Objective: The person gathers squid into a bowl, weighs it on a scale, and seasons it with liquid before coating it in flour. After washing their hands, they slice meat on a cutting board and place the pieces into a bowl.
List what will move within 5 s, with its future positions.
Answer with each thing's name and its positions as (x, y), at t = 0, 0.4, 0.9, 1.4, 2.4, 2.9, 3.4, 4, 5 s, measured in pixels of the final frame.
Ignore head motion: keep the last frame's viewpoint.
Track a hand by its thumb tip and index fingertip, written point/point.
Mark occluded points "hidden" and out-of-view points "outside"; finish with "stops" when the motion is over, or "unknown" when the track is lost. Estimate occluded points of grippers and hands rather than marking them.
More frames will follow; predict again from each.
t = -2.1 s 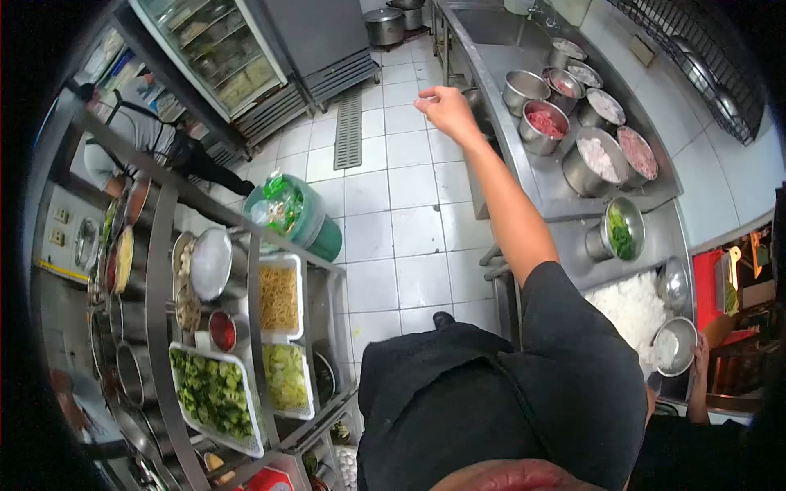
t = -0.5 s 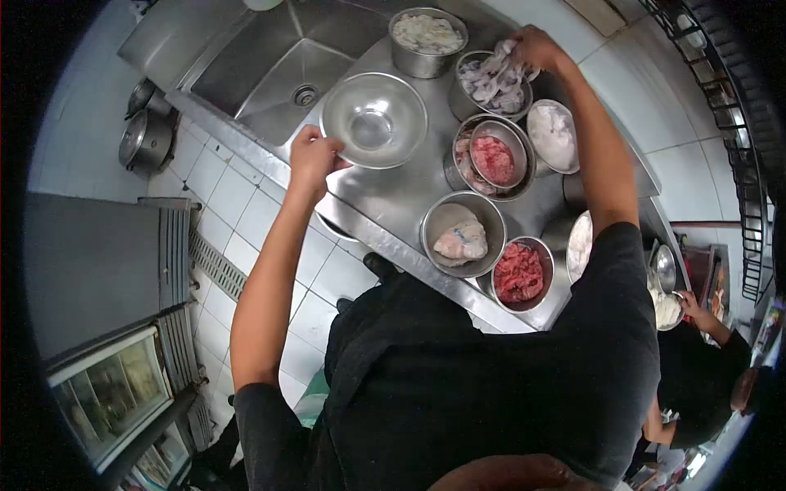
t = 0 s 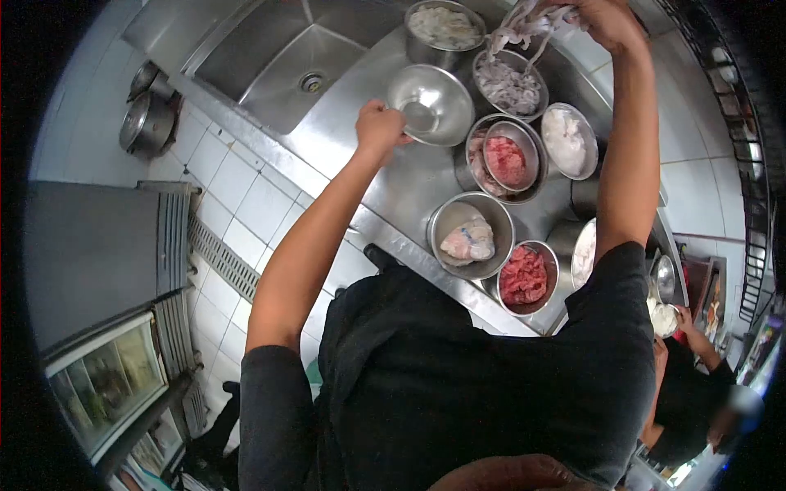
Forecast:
stainless steel mixing bowl: (429, 106) (413, 104) (412, 118) (423, 113) (279, 256) (323, 466) outside outside outside
portion of raw squid pieces: (526, 27) (403, 105) (409, 125) (417, 121) (280, 259) (324, 466) outside outside outside
left hand: (402, 116)/(392, 112) (381, 121)/(370, 119) (374, 136)/(362, 134) (389, 126)/(379, 124) (270, 292)/(260, 299) (339, 483)/(338, 487) outside outside outside
right hand: outside (416, 82)/(411, 62) (512, 90)/(506, 78) (560, 5)/(557, 2) (251, 198)/(238, 189) (271, 464)/(267, 465) (307, 446)/(305, 446) (361, 457)/(360, 458) outside

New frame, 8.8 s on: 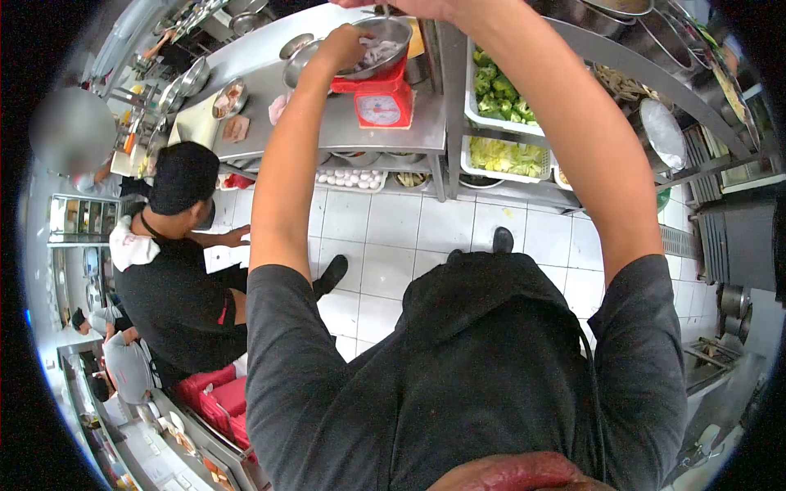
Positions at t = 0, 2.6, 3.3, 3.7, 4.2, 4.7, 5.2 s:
stainless steel mixing bowl: (373, 48) (365, 49) (435, 155) (674, 296) (724, 318) (725, 373) (720, 415)
portion of raw squid pieces: (378, 53) (371, 54) (434, 166) (661, 292) (715, 312) (719, 368) (716, 409)
small clump of raw squid: hidden (332, 0) (763, 339) (737, 414) (703, 468) (673, 473) (651, 475)
left hand: (364, 47)/(376, 36) (329, 68)/(327, 73) (384, 191)/(372, 193) (656, 299)/(657, 291) (723, 299)/(725, 296) unknown
right hand: outside outside (760, 343)/(763, 327) (738, 411)/(741, 406) unknown

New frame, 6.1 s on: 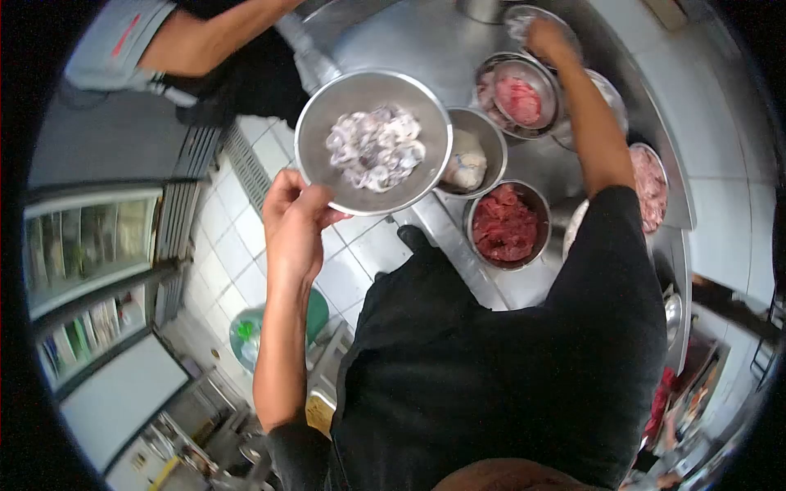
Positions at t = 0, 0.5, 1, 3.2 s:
stainless steel mixing bowl: (373, 142) (319, 220) (292, 408) outside
portion of raw squid pieces: (375, 147) (321, 227) (297, 411) outside
left hand: (326, 186)/(315, 188) (296, 266)/(287, 269) (299, 411)/(297, 415) outside
right hand: (536, 38)/(540, 36) (543, 5)/(546, 0) (286, 413)/(275, 415) outside

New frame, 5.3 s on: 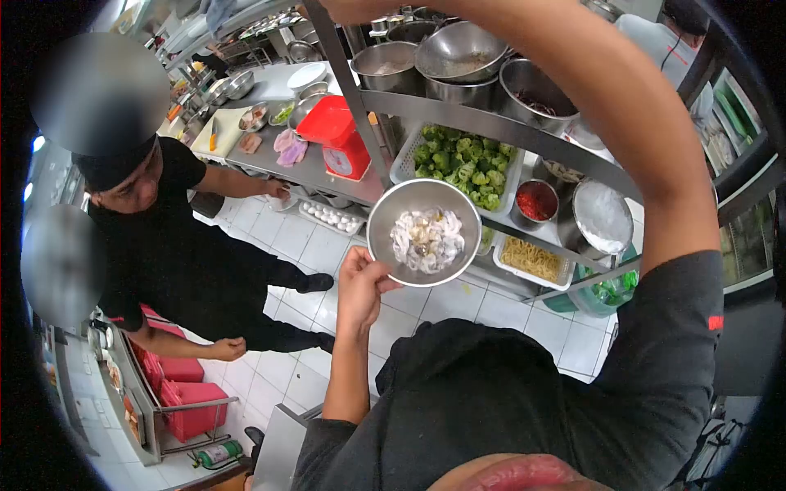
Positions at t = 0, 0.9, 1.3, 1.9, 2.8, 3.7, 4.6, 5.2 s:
stainless steel mixing bowl: (424, 232) (397, 183) (402, 190) (536, 271) (587, 275) (554, 230) (549, 239) (572, 248)
portion of raw squid pieces: (426, 239) (400, 192) (402, 200) (520, 270) (576, 274) (535, 226) (537, 231) (558, 246)
left hand: (382, 261)/(372, 256) (354, 210)/(347, 202) (356, 209)/(352, 200) (505, 269)/(499, 260) (559, 277)/(556, 268) (515, 222)/(512, 209) (512, 230)/(509, 216) (539, 239)/(537, 227)
right hand: (351, 21)/(351, 15) (377, 72)/(378, 70) (353, 90)/(347, 86) (532, 280)/(531, 256) (583, 269)/(584, 247) (546, 241)/(547, 220) (541, 241)/(548, 212) (569, 252)/(572, 223)

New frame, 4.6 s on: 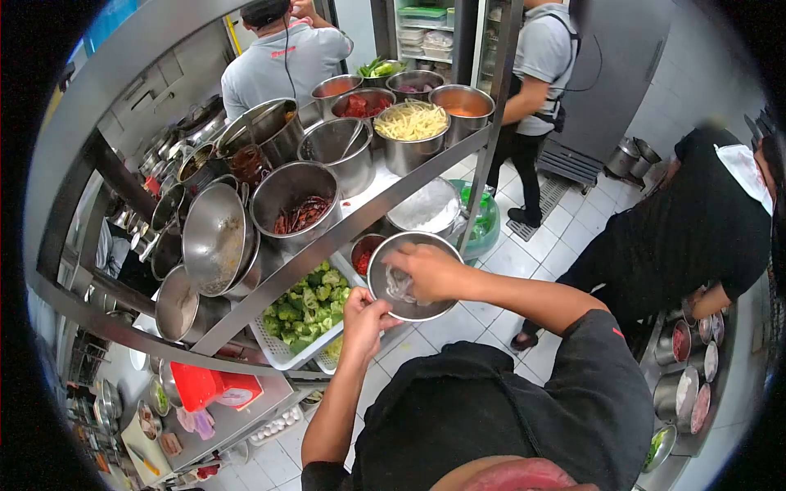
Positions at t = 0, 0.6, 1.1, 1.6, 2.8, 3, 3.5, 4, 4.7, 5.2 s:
stainless steel mixing bowl: (415, 276) (434, 257) (449, 226) (456, 220) (447, 222) (444, 214) (422, 208) (449, 262) (434, 269) (433, 288)
portion of raw squid pieces: (402, 282) (424, 266) (438, 237) (443, 236) (441, 233) (436, 232) (427, 218) (412, 214) stops
left hand: (388, 304)/(375, 300) (408, 283)/(398, 279) (429, 255)/(420, 255) (440, 249)/(430, 247) (435, 246)/(422, 249) (428, 234)/(418, 237) (410, 201)/(400, 203) (439, 292)/(431, 287) (413, 287)/(408, 284) (423, 320)/(410, 306)
right hand: (412, 284)/(392, 262) (434, 259)/(412, 241) (451, 239)/(430, 226) (445, 229)/(427, 221) (451, 220)/(426, 214) (441, 222)/(420, 220) (436, 209)/(421, 208) (424, 217)/(406, 204) (418, 222)/(395, 206) (423, 222)/(405, 206)

